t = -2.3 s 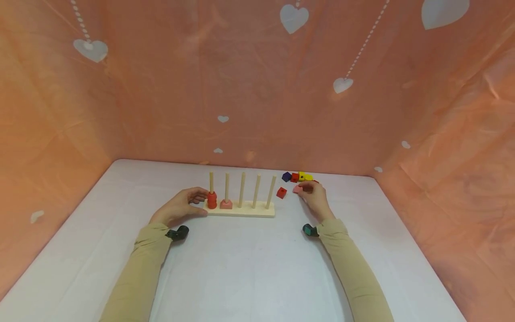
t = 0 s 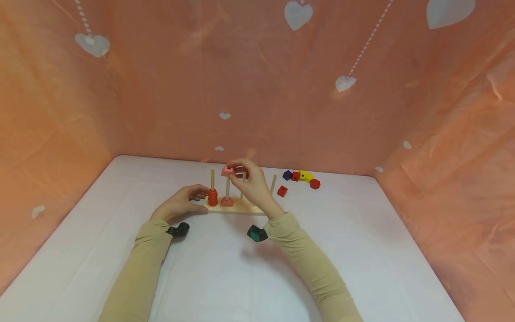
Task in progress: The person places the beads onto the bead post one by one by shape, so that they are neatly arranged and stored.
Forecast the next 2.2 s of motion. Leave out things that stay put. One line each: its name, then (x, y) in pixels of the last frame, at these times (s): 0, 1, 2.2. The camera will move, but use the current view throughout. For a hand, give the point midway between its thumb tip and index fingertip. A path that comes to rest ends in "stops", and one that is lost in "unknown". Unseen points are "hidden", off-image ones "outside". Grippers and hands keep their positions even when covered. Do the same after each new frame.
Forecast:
pink wooden bead: (228, 172) (226, 197) (228, 196)
right hand: (225, 171) (227, 194) (259, 205)

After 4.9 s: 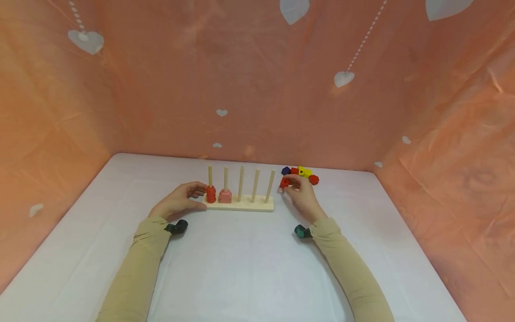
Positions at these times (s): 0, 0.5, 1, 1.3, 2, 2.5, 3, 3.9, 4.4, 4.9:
red cube bead: (284, 182) (287, 167) (270, 159) (252, 162) (242, 165) (241, 176) (240, 189) (238, 200) stops
right hand: (280, 183) (284, 167) (267, 160) (249, 161) (238, 166) (240, 176) (238, 188) (245, 199) (259, 200) (283, 186)

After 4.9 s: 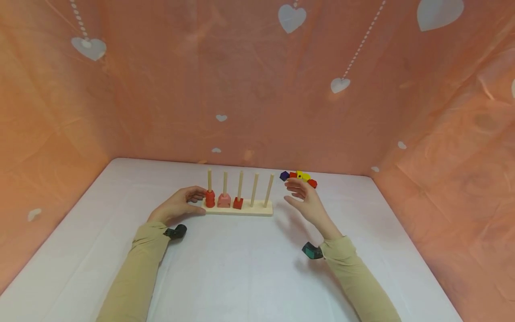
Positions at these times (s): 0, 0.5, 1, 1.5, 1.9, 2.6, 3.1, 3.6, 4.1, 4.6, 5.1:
red cube bead: (293, 175) (293, 175) (293, 175) (293, 177) (292, 183) (293, 184) (292, 187) (290, 173) (280, 163) (254, 167) (244, 169)
right hand: (283, 189) (287, 180) (287, 177) (287, 177) (289, 179) (289, 183) (289, 187) (286, 173) (277, 161) (252, 165) (240, 168)

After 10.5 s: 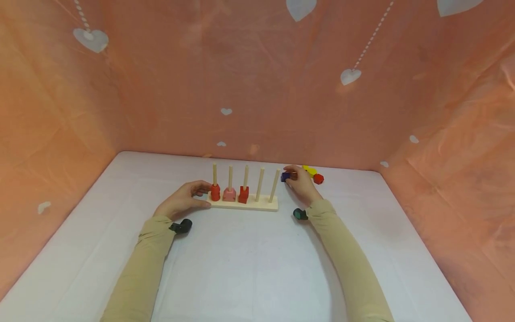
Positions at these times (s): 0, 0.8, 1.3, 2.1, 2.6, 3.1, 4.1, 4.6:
purple cube bead: (286, 176) (286, 181) (291, 178) (282, 156) (260, 160) (247, 165) (245, 175) (245, 186)
right hand: (282, 176) (283, 182) (287, 179) (281, 159) (258, 161) (244, 165) (243, 175) (242, 189)

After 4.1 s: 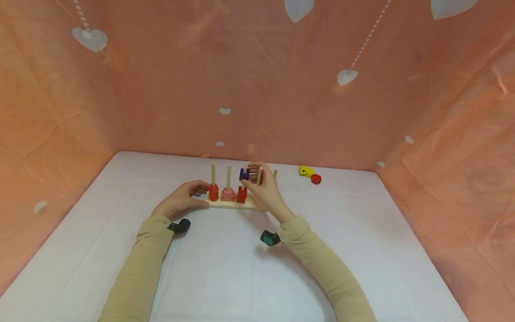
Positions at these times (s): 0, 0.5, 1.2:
purple cube bead: (244, 174) (244, 186) (243, 187)
right hand: (241, 175) (240, 188) (261, 204)

